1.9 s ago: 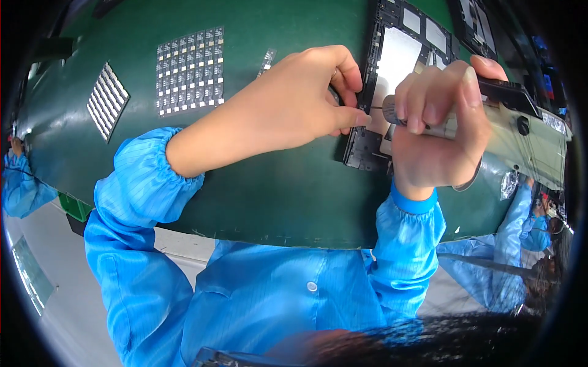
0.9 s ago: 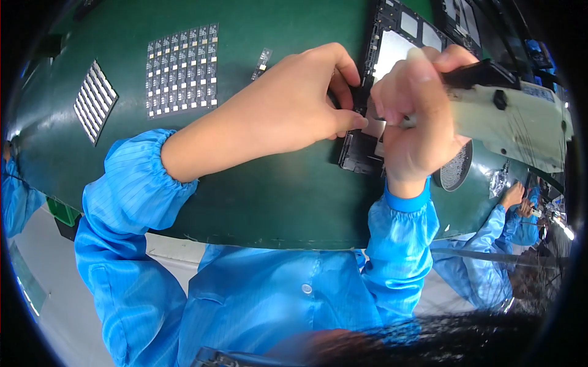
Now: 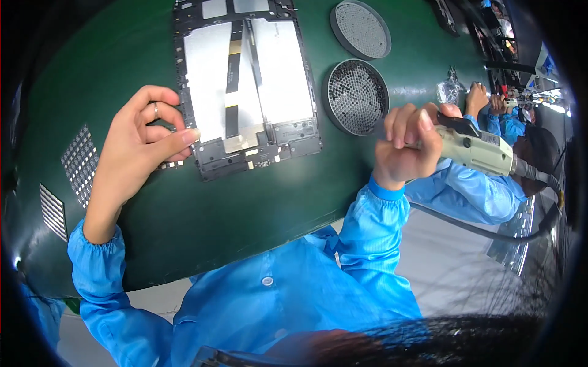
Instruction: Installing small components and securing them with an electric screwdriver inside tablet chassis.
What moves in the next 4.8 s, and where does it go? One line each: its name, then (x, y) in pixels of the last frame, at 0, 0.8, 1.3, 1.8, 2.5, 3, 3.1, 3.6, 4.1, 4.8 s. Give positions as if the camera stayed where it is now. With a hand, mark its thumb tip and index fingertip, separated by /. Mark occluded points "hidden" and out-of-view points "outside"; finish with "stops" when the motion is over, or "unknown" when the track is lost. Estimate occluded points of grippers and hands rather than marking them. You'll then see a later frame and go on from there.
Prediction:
electric screwdriver: (464, 147) (449, 122) (444, 119) (246, 84) (204, 85) (215, 66) (204, 73) (212, 53) (203, 58) (196, 50)
tablet chassis: (246, 81) (248, 87) (231, 84) (207, 69) (203, 72) (206, 63) (207, 64) (209, 72) (209, 76) (207, 78)
left hand: (193, 134)/(180, 105) (186, 134)/(175, 106) (182, 143)/(172, 111) (189, 122)/(181, 108) (190, 120)/(182, 105) (192, 120)/(189, 109) (196, 120)/(190, 107) (195, 123)/(188, 106) stops
right hand: (430, 119)/(447, 100) (400, 96)/(417, 78) (389, 98)/(406, 79) (169, 90)/(173, 23) (155, 96)/(171, 39) (150, 99)/(152, 72) (142, 108)/(140, 73) (161, 79)/(166, 32) (170, 73)/(164, 36) (159, 74)/(163, 41)

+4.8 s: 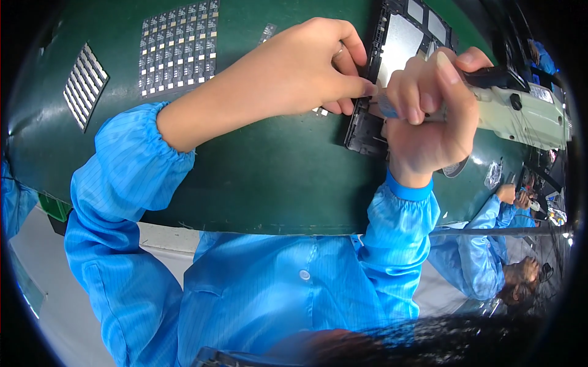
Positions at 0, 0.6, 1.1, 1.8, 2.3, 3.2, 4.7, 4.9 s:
electric screwdriver: (503, 112) (503, 147) (531, 179) (532, 193) (531, 195) (501, 140) (537, 186) (521, 202)
tablet chassis: (406, 69) (407, 67) (414, 74) (418, 73) (421, 74) (405, 62) hidden outside
left hand: (366, 91)/(356, 69) (367, 90)/(355, 68) (374, 109)/(386, 88) (379, 125)/(383, 110) (377, 128)/(383, 110) (361, 87)/(356, 58) outside unknown
right hand: (454, 71)/(462, 50) (457, 92)/(481, 65) (521, 145)/(528, 124) (515, 159)/(537, 138) (506, 155)/(537, 135) (448, 84)/(470, 52) (519, 166)/(532, 130) (507, 182)/(520, 166)

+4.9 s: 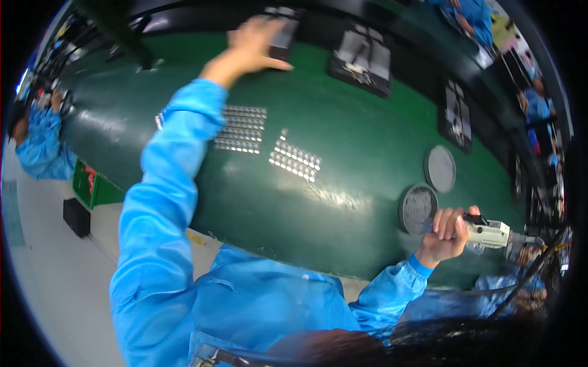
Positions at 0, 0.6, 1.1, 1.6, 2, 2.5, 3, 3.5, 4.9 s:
electric screwdriver: (481, 232) (469, 241) (467, 234) (478, 238) (481, 227) (472, 206) (455, 189) (445, 186) (393, 153)
tablet chassis: (278, 30) (260, 35) (358, 161) (368, 165) (368, 165) (368, 165) (368, 165) (368, 165) (364, 157)
partial panel of small circuit boards: (295, 160) (295, 160) (295, 160) (295, 160) (298, 148) (299, 151) stops
small circuit board: hidden hidden hidden hidden hidden (282, 125) (294, 137) (339, 178) hidden
left hand: (284, 61)/(282, 22) (221, 40)/(227, 41) (315, 181)/(313, 153) (300, 156)/(311, 131) (300, 165)/(310, 135) (281, 148)/(284, 117) (293, 133)/(291, 128) (334, 179)/(337, 171) (335, 179)/(331, 158)
right hand: (460, 220)/(472, 203) (451, 221)/(462, 209) (450, 216)/(458, 204) (465, 223)/(472, 207) (468, 211)/(475, 189) (458, 191)/(462, 168) (436, 175)/(439, 146) (426, 171)/(429, 143) (345, 140)/(349, 137)

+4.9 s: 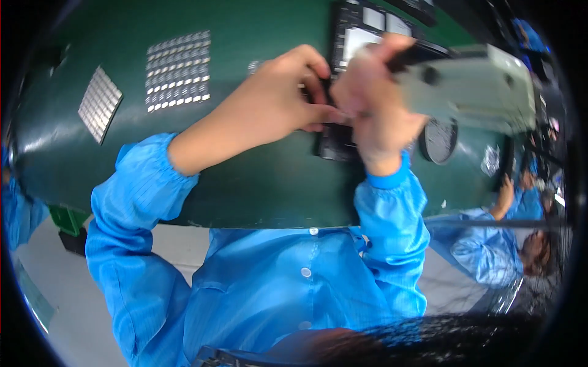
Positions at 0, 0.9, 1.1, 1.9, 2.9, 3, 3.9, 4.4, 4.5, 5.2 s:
electric screwdriver: (446, 87) (493, 150) (494, 151) (495, 154) (514, 175) (511, 168) (456, 124) (455, 125) (452, 125) (490, 139)
tablet chassis: (363, 73) (365, 89) (367, 90) (372, 93) (375, 89) (374, 88) (372, 71) (372, 70) (373, 71) (373, 77)
left hand: (335, 113)/(322, 83) (321, 113)/(313, 74) (322, 114)/(315, 74) (323, 115)/(320, 75) (332, 102)/(322, 74) (334, 101)/(323, 74) (335, 101)/(325, 76) (335, 100)/(327, 75) (336, 99)/(328, 75) (318, 97)/(321, 71)
right hand: (359, 60)/(364, 54) (466, 122)/(476, 111) (468, 123)/(477, 112) (467, 124)/(477, 116) (494, 144)/(506, 119) (482, 136)/(496, 104) (394, 89)/(401, 51) (383, 85)/(389, 63) (376, 82)/(386, 73) (434, 110)/(447, 74)

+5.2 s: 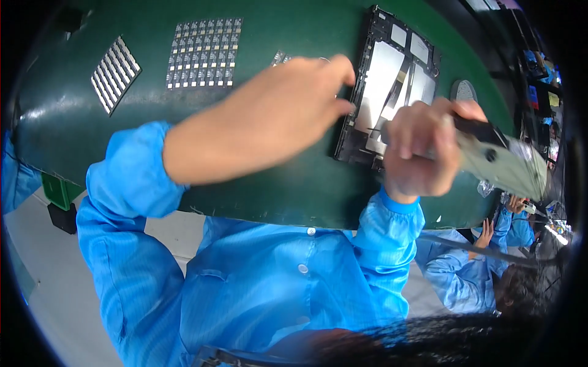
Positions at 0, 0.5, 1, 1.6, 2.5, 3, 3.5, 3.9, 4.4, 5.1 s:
electric screwdriver: (492, 161) (515, 202) (507, 208) (496, 192) (494, 187) (520, 178) (507, 162) (508, 165) (506, 163) (504, 161)
tablet chassis: (393, 92) (431, 22) outside stops
tablet chassis: hidden outside outside outside (412, 122) (393, 112) stops
partial panel of small circuit boards: (281, 60) (281, 60) (281, 60) (281, 60) (281, 60) (291, 68) (315, 78) (279, 58) stops
small circuit board: hidden hidden hidden hidden hidden hidden (329, 71) (346, 91) (349, 119) (351, 119)
left hand: (340, 103)/(345, 78) (394, 54)/(403, 45) outside outside (344, 157)/(343, 115) (290, 84)/(300, 42) (325, 75)/(320, 63) (333, 93)/(335, 85) (339, 123)/(339, 114) (342, 120)/(345, 113)
right hand: (447, 129)/(462, 99) (503, 175)/(513, 159) (500, 182)/(509, 170) (481, 166)/(490, 159) (477, 159)/(484, 155) (508, 150)/(517, 127) (484, 131)/(492, 105) (488, 132)/(497, 106) (484, 135)/(492, 105) (481, 135)/(485, 101)

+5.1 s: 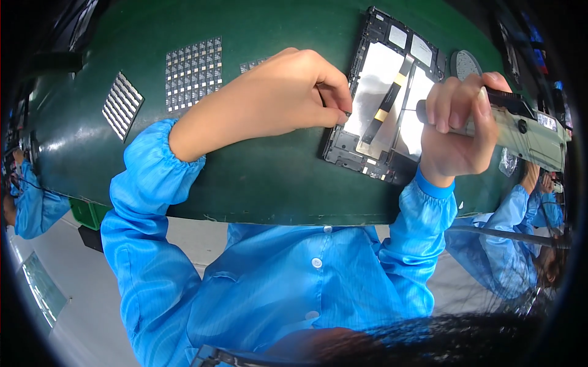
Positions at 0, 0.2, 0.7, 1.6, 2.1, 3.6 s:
electric screwdriver: (516, 134) (516, 135) (468, 106) (451, 88) (439, 72) (512, 164)
tablet chassis: (390, 99) (390, 99) (382, 92) (381, 88) (383, 99) (400, 110)
left hand: (339, 116)/(341, 108) (338, 116)/(338, 104) (345, 118)/(333, 100) (340, 118)/(339, 98) (335, 117)/(333, 101) (338, 140)/(330, 129)
right hand: (485, 107)/(483, 67) (486, 106)/(483, 63) (402, 71)/(404, 35) (371, 60)/(381, 41) (338, 72)/(353, 47) (485, 135)/(497, 125)

